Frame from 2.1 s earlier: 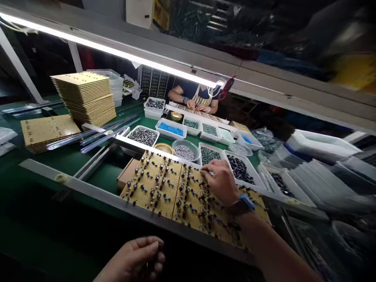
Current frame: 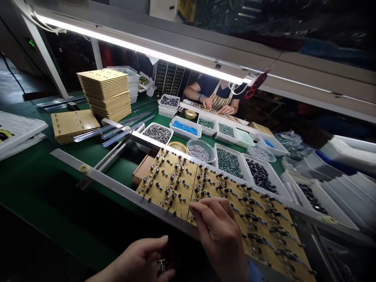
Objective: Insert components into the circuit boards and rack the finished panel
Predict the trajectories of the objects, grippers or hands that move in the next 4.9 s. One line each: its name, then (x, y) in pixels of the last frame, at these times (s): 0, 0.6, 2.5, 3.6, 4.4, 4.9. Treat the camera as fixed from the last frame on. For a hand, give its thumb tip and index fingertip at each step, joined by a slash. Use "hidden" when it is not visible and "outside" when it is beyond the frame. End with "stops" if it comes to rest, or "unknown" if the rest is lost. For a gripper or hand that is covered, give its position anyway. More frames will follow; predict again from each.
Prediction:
handful of small black leaded components: (161, 264) (153, 248) (160, 259) (158, 245) (158, 250) (165, 259)
small black capacitor: hidden hidden (175, 267) (192, 188) hidden hidden
left hand: (170, 234)/(177, 240) (164, 231)/(166, 231) (172, 264)/(169, 268) (163, 234)/(163, 233) (165, 233)/(162, 235) (172, 245)/(176, 245)
right hand: (198, 211)/(190, 209) (193, 202)/(189, 206) unknown

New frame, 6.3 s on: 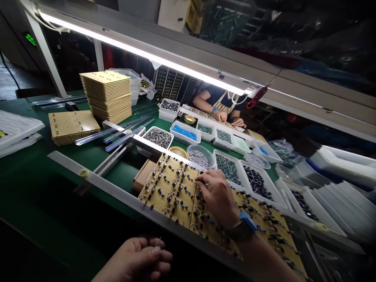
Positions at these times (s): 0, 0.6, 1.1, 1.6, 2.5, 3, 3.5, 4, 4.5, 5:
handful of small black leaded components: (156, 249) (157, 259) (158, 256) (156, 270) (150, 258) (148, 253) (148, 257) (148, 260) (153, 255) (140, 257)
left hand: (164, 246)/(162, 244) (165, 250)/(165, 242) (165, 249)/(161, 245) (164, 247)/(165, 255) unknown
right hand: (197, 180)/(195, 183) (197, 179)/(196, 183) (197, 180)/(196, 186) (172, 250)/(170, 258) (199, 177)/(194, 180) (201, 168)/(198, 171) (196, 173)/(195, 173) (193, 175)/(193, 179) (194, 174)/(193, 179) (160, 248)/(154, 254)

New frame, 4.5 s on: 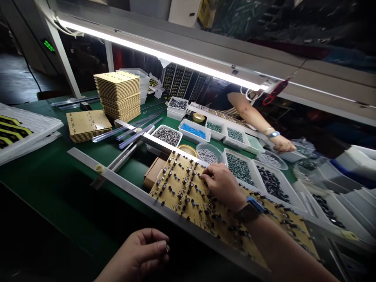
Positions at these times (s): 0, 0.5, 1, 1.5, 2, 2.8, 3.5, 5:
handful of small black leaded components: (165, 250) (153, 250) (157, 254) (161, 257) (154, 245) (153, 251) hidden hidden
small black capacitor: hidden hidden (174, 255) (167, 237) (177, 195) hidden hidden hidden
left hand: (168, 241)/(166, 239) (167, 235)/(164, 229) (175, 254)/(175, 257) (165, 237)/(165, 245) (163, 234)/(166, 232) (164, 231)/(162, 231) (158, 225)/(172, 201) (178, 257)/(180, 258)
right hand: (204, 173)/(204, 178) (171, 243)/(166, 249) (181, 249)/(179, 261) (174, 234)/(170, 239) (182, 195)/(176, 197) (180, 191)/(177, 199) (177, 195)/(176, 200) (184, 257)/(182, 264)

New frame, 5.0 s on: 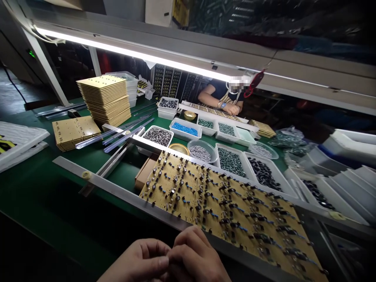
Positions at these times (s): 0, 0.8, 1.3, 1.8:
small black capacitor: hidden (165, 260) (170, 179) (170, 178)
left hand: (168, 256)/(171, 256) (161, 262)/(158, 260) (152, 244)/(160, 234) (151, 239)/(158, 232)
right hand: (174, 255)/(171, 262) (171, 256)/(166, 260) (174, 179)/(170, 184) (175, 177)/(173, 185)

